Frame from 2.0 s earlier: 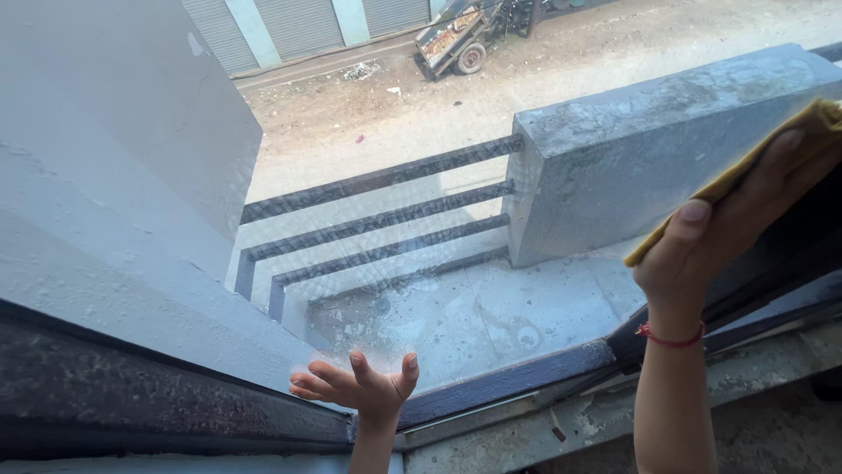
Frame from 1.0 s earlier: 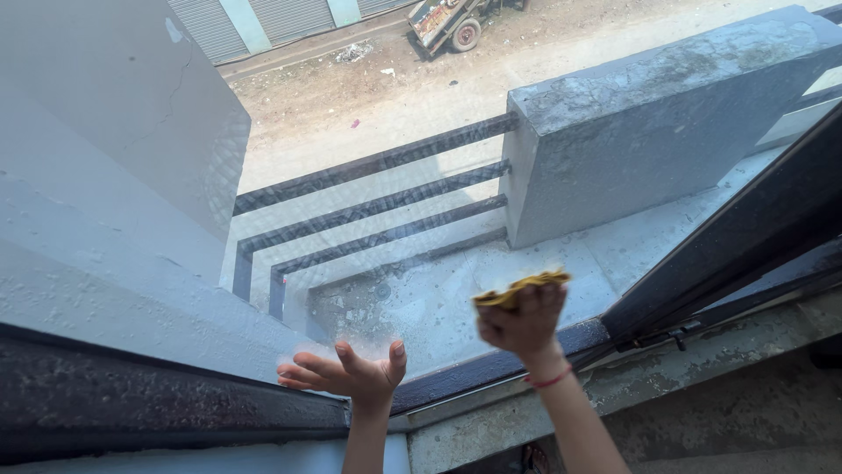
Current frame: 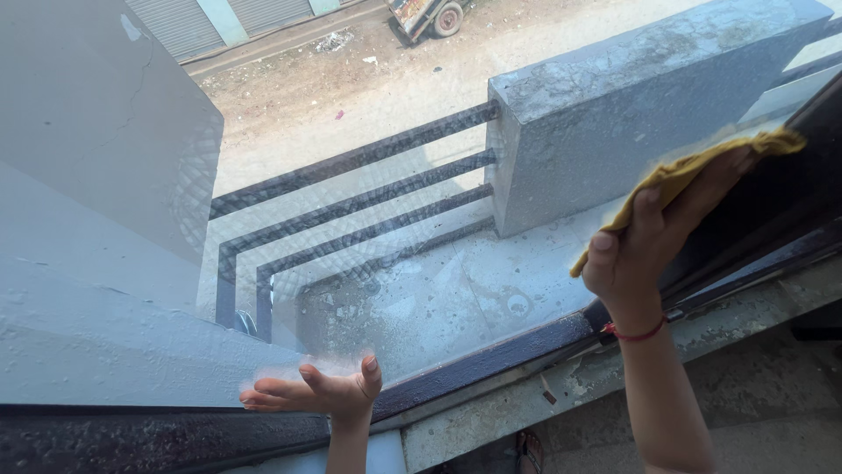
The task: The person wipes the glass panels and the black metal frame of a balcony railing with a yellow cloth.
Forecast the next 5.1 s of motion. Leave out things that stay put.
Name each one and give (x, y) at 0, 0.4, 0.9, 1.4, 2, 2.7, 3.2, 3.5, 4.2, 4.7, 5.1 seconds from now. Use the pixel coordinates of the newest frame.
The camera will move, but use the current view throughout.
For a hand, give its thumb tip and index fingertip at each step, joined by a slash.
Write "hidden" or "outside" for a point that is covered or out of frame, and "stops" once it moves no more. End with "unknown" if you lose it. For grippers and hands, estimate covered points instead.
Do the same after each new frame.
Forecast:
yellow cloth: (682, 175) (618, 248) (558, 310) (463, 362) (542, 322) (455, 363) (482, 352) (541, 323) (438, 370) (530, 335) (548, 309)
right hand: (607, 243)/(651, 195) (579, 286)/(625, 249) (544, 322)/(596, 295) (477, 353)/(514, 333) (575, 312)/(594, 296) (477, 358)/(506, 342) (496, 344)/(535, 329) (561, 317)/(594, 306) (448, 366)/(489, 346) (544, 327)/(580, 314) (511, 332)/(526, 314)

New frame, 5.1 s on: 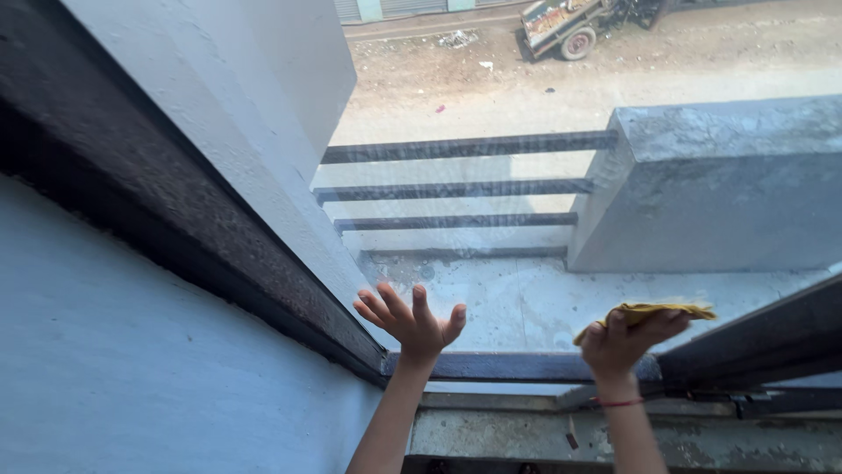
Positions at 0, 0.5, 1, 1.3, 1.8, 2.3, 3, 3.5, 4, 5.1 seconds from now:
yellow cloth: (645, 313) (705, 142) (601, 246) (539, 321) (715, 289) (545, 216) (706, 242) (557, 270) (601, 139) (548, 232)
right hand: (594, 328)/(621, 311) (640, 233)/(679, 128) (527, 291)/(555, 234) (501, 345)/(505, 321) (668, 306)/(718, 285) (483, 261)/(493, 205) (719, 236)/(807, 214) (508, 297)/(528, 263) (510, 210)/(554, 163) (516, 259)/(567, 232)

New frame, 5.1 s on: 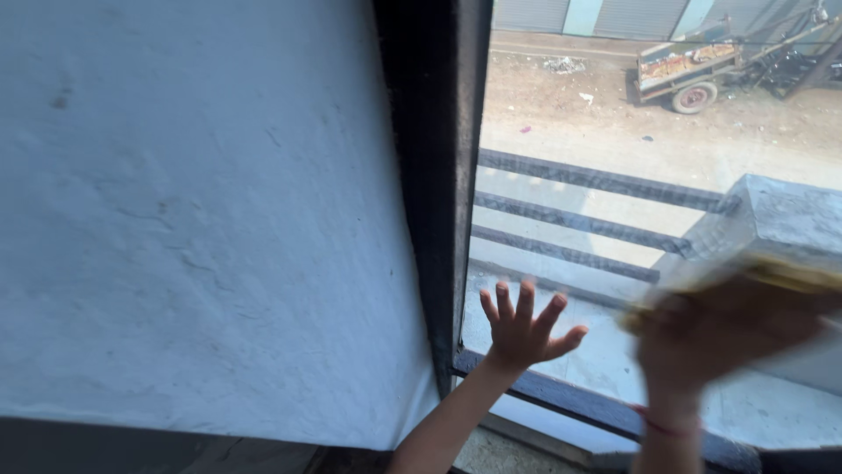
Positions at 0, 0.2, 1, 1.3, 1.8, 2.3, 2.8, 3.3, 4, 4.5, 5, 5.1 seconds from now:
yellow cloth: (730, 276) (738, 281) (615, 152) (543, 250) outside outside outside (599, 155) outside outside outside outside
left hand: (584, 329)/(561, 296) (586, 331)/(564, 298) (559, 359)/(549, 328) (528, 364)/(529, 341) (518, 365)/(522, 348) stops
right hand: (676, 296)/(758, 283) (714, 241)/(805, 214) (541, 208)/(594, 165) (498, 270)/(519, 238) (832, 325)/outside outside outside (532, 194)/(560, 135) (765, 236)/outside outside outside outside

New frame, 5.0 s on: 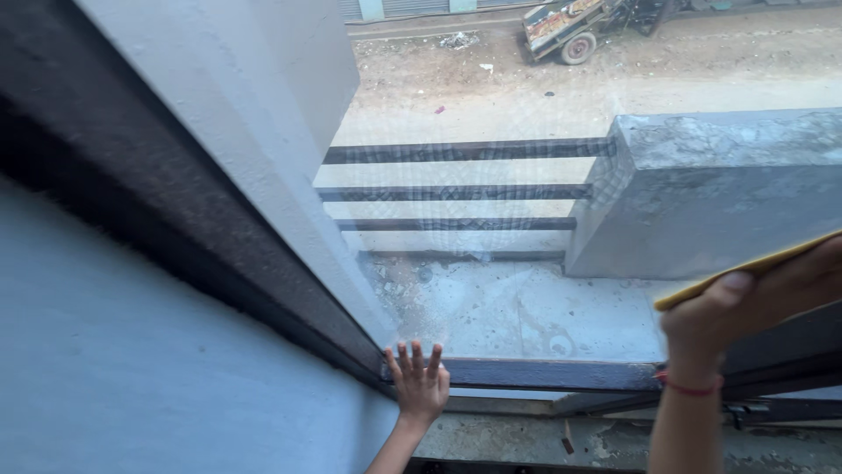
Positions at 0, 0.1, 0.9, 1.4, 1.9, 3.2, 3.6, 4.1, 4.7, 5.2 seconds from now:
yellow cloth: (743, 269) (706, 268) (391, 252) (469, 289) (819, 236) (726, 302) (532, 279) (403, 320) (608, 326) (751, 312)
left hand: (441, 366)/(436, 349) (441, 366)/(436, 348) (461, 381)/(446, 349) (447, 375)/(446, 353) (439, 375)/(441, 354) (441, 375)/(445, 355) (448, 377)/(452, 355) (453, 378)/(427, 347) (443, 377)/(443, 357) (439, 378)/(443, 357)
right hand: (728, 279)/(834, 239) (679, 283)/(773, 255) (356, 286)/(350, 252) (432, 311)/(435, 287) (742, 269)/outside (675, 324)/(743, 304) (467, 302)/(501, 282) (382, 343)/(376, 318) (557, 340)/(579, 321) (687, 331)/(737, 312)

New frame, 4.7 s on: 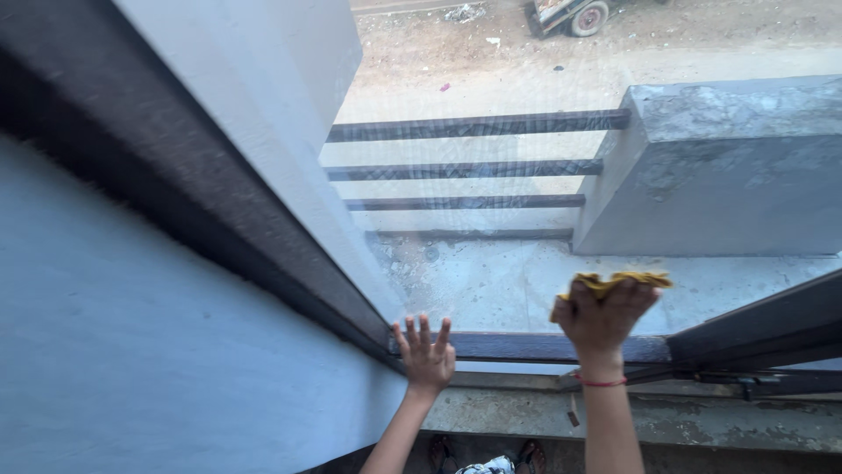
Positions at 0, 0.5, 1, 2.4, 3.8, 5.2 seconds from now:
yellow cloth: (608, 286) (753, 271) (687, 300) (424, 296) (751, 288) (554, 340)
right hand: (557, 301)/(579, 281) (687, 291)/(739, 270) (646, 308)/(698, 297) (411, 310)/(403, 297) (698, 298)/(770, 283) (586, 340)/(613, 343)

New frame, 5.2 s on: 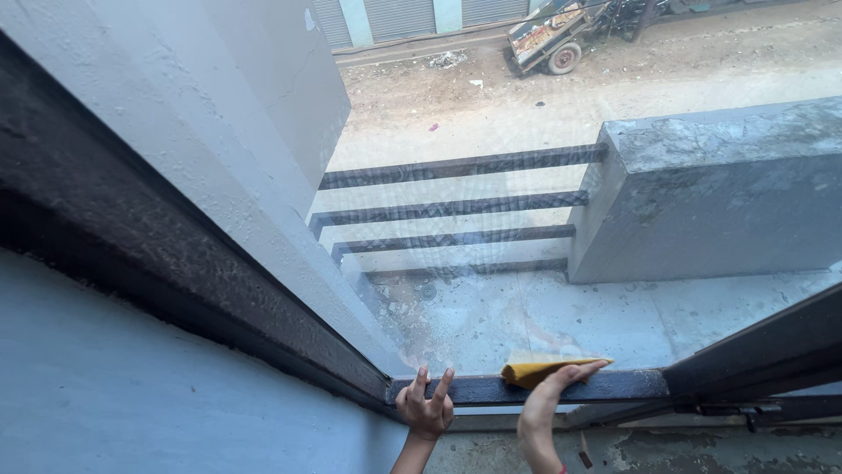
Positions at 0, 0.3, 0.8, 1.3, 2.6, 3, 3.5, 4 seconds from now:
yellow cloth: (546, 370) (598, 365) (617, 361) (607, 356) (612, 335) (493, 353) (656, 305) (419, 203)
left hand: (440, 392)/(448, 369) (443, 392)/(451, 369) (443, 392)/(449, 369) (440, 388)/(448, 366) (444, 391)/(442, 375) (450, 388)/(449, 367) (458, 411)/(451, 381) (461, 415)/(455, 382)
right hand: (577, 368)/(606, 368) (635, 361)/(662, 360) (657, 356)/(683, 359) (640, 357)/(658, 366) (588, 344)/(636, 331) (466, 390)/(456, 359) (601, 322)/(620, 306) (375, 255)/(369, 202)

